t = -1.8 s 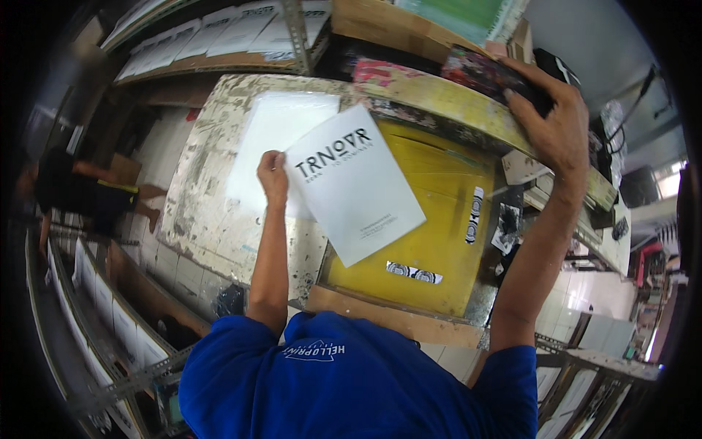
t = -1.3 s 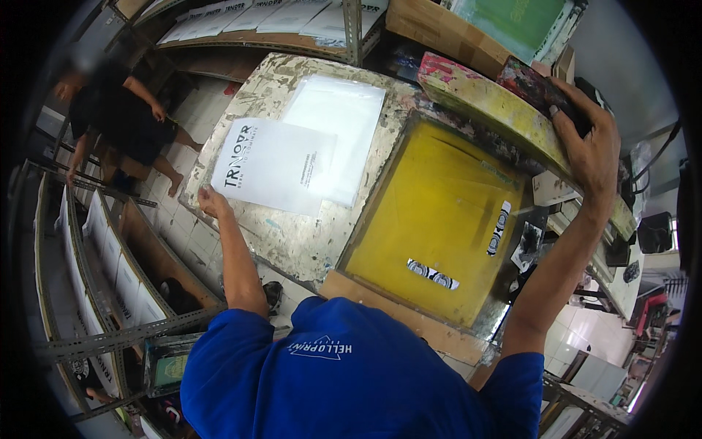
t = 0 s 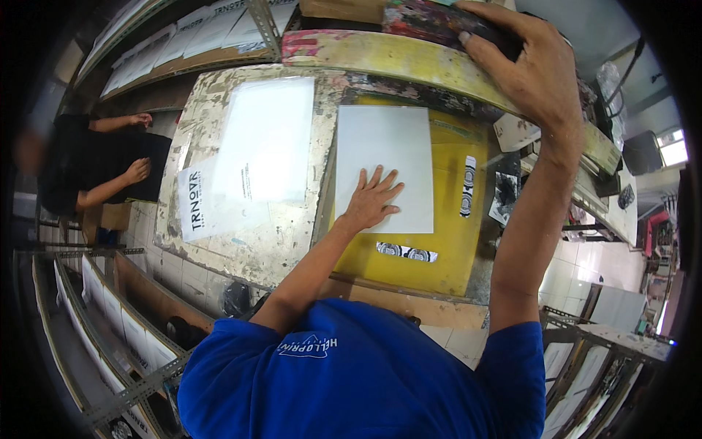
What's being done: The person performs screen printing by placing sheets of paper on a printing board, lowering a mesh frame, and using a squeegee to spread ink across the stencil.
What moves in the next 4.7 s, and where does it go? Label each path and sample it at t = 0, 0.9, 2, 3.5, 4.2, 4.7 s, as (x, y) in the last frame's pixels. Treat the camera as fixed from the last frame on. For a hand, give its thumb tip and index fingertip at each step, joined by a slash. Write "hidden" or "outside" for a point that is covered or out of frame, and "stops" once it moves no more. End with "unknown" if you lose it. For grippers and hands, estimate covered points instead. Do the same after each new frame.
paint-stained wooden mesh screen frame: (439, 75) (448, 75) (411, 171) (405, 171) (415, 157) (434, 107)
ink-stained squeegee: (444, 24) (451, 36) (403, 234) (441, 94) (414, 202) (430, 63)
white sheet: (384, 167) (417, 181) hidden hidden (382, 240) (382, 240)
left hand: (397, 210)/(401, 184) (421, 230)/(429, 206) (350, 255)/(328, 222) (348, 264)/(328, 231) (341, 214)/(306, 183) (372, 120)/(365, 106)
right hand: (473, 41)/(472, 12) (474, 41)/(467, 17) (403, 243)/(398, 211) (440, 103)/(436, 78) (425, 225)/(414, 176) (457, 86)/(456, 31)

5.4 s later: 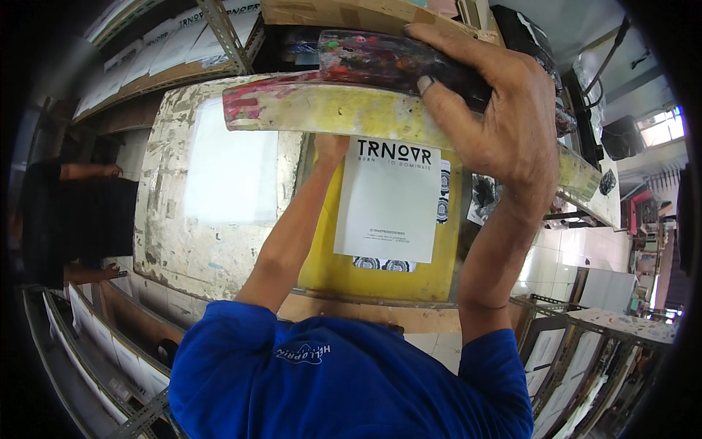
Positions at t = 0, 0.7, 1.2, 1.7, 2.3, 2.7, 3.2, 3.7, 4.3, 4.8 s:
paint-stained wooden mesh screen frame: (406, 110) (379, 111) (380, 108) (376, 99) (395, 104) (406, 97) (405, 101) (400, 114) (383, 181) (385, 177)
ink-stained squeegee: (397, 63) (402, 65) (407, 64) (404, 59) (402, 56) (403, 48) (402, 52) (398, 64) (384, 246) (390, 220)
white sheet: (391, 198) (265, 190) (211, 205) (211, 205) (211, 205) (211, 205) (211, 205) hidden hidden hidden
white sheet: (233, 167) (233, 167) (233, 167) (228, 162) (333, 180) (384, 181) (390, 191) (390, 194) hidden hidden
left hand: (346, 122)/(340, 109) (195, 197)/(195, 196) (218, 199)/(206, 190) (268, 192)/(268, 189) (346, 213)/(343, 188) (393, 219)/(398, 194) (398, 233)/(404, 208) (396, 227)/(399, 196) (326, 276)/(296, 235) (324, 272)/(303, 246)
right hand: (444, 84)/(429, 33) (443, 87)/(428, 38) (445, 83)/(431, 34) (443, 77)/(430, 31) (438, 74)/(421, 25) (439, 70)/(438, 23) (439, 75)/(440, 27) (431, 89)/(436, 36) (384, 248)/(377, 223) (386, 231)/(378, 200)

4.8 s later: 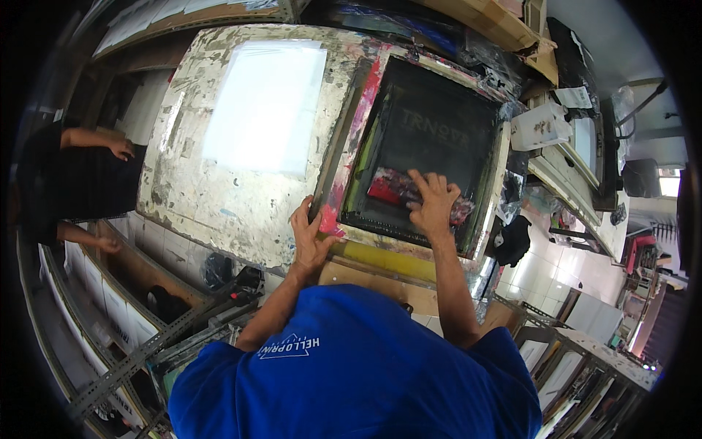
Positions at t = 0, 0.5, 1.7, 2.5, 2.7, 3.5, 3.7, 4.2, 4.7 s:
paint-stained wooden mesh screen frame: (422, 151) (413, 155) (428, 151) (495, 94) (502, 94) (484, 81) (465, 71) stops
ink-stained squeegee: (420, 195) (445, 104) (436, 184) (511, 53) (517, 49) stops
white sheet: hidden hidden hidden (470, 176) (459, 168) (376, 146) (292, 148) (77, 234) (77, 234)
left hand: (342, 236)/(326, 206) (344, 244)/(325, 210) (348, 240)/(318, 201) (386, 98)/(381, 87) (397, 94)/(393, 75) (272, 99)/(271, 99) (207, 146)/(205, 146) (283, 148)/(273, 133) (306, 153)/(302, 148)
right hand: (413, 206)/(413, 173) (438, 112)/(438, 82) (445, 200)/(450, 157) (536, 81)/(541, 34) (538, 76)/(540, 29) (539, 76)/(533, 23) (538, 72)/(539, 24) stops

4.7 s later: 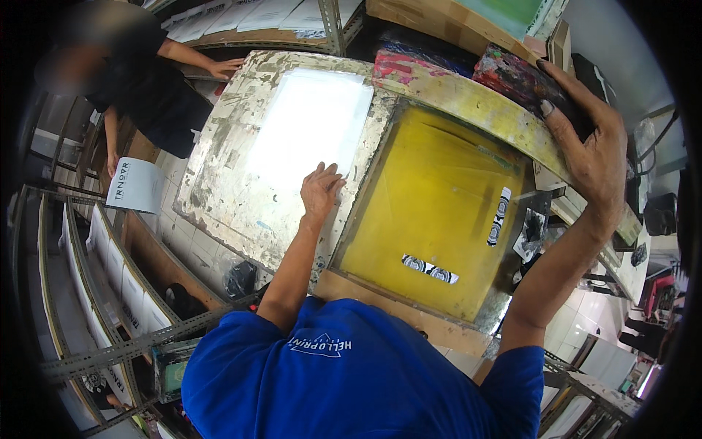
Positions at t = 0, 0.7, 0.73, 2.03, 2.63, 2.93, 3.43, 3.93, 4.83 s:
paint-stained wooden mesh screen frame: (488, 108) (487, 108) (487, 108) (506, 124) (462, 184) (450, 188) stops
ink-stained squeegee: (526, 86) (529, 83) (528, 82) (517, 87) (463, 236) (469, 170) (478, 127) (443, 262) (450, 228)
white sheet: (310, 130) (319, 135) (324, 137) (453, 201) hidden hidden hidden hidden hidden
left hand: (343, 180)/(339, 175) (345, 152)/(344, 148) (357, 161)/(355, 156) (454, 262)/(468, 244) (378, 252)/(349, 203) (374, 272)/(352, 231) (375, 273)/(355, 230) (376, 267)/(356, 225) (371, 266)/(358, 230)
right hand: (547, 108)/(547, 68) (548, 108)/(546, 68) (547, 108)/(546, 68) (542, 110)/(546, 75) (474, 248)/(473, 216) (468, 175)/(467, 158) (469, 127)/(468, 115) (437, 264)/(435, 246) (441, 237)/(442, 202)

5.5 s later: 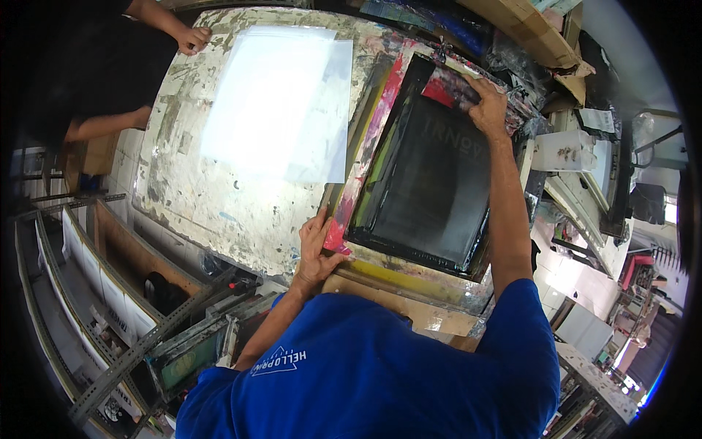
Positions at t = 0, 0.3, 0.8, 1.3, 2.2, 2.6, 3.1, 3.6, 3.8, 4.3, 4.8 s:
paint-stained wooden mesh screen frame: (430, 170) (437, 169) (454, 181) (541, 177) (575, 166) (578, 167) (576, 158) (524, 117) (528, 122) (521, 143) (523, 143)
ink-stained squeegee: (469, 101) (469, 118) (455, 254) (580, 146) (619, 141) (623, 142) (627, 137) (592, 111) (597, 115) (585, 132) (583, 132)
white sheet: hidden hidden hidden (488, 254) (457, 201) (463, 203) (487, 213) (297, 155) (255, 159) (74, 303) (74, 303)
white sheet: (292, 110) (292, 110) (292, 110) (292, 110) (292, 110) (292, 110) (292, 110) (292, 110) (292, 110) (292, 110) (342, 133)
left hand: (353, 259)/(332, 217) (351, 257)/(331, 217) (355, 251)/(330, 214) (389, 101)/(377, 77) (414, 86)/(412, 66) (420, 93)/(421, 76) (389, 76)/(388, 69) (207, 115)/(204, 117) (167, 142)/(163, 144) (339, 159)/(325, 133) (380, 194)/(384, 172)
right hand: (463, 105)/(464, 74) (462, 119)/(457, 98) (443, 254)/(440, 225) (571, 184)/(600, 121) (610, 187)/(633, 110) (613, 197)/(631, 111) (609, 181)/(633, 100) (598, 149)/(612, 88) (599, 152)/(617, 92) (580, 163)/(605, 106) (580, 168)/(605, 110)

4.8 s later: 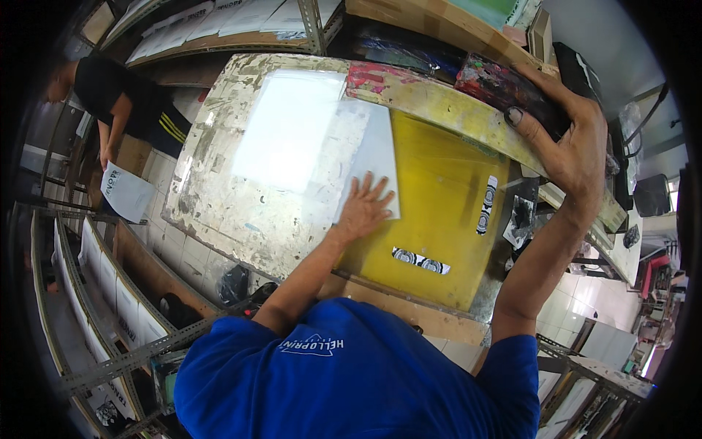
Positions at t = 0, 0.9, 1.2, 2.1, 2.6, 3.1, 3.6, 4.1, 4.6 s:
paint-stained wooden mesh screen frame: (466, 112) (490, 129) (484, 126) (437, 181) (437, 180) (430, 183) (430, 183) (428, 185) (434, 185)
ink-stained squeegee: (507, 91) (509, 91) (505, 92) (435, 243) (439, 211) (458, 125) (459, 111) stops
white sheet: (353, 159) (438, 194) (441, 197) hidden hidden hidden hidden hidden hidden
left hand: (388, 211)/(391, 193) (452, 260)/(466, 249) (433, 228)/(437, 199) (368, 262)/(345, 218) (363, 262)/(345, 227) stops
right hand: (513, 116)/(519, 70) (507, 116)/(527, 74) (504, 120)/(520, 77) (430, 244)/(429, 217) (434, 221)/(430, 186) (452, 133)/(450, 101) (458, 117)/(450, 88) (458, 111)/(450, 86) (469, 139)/(472, 102)

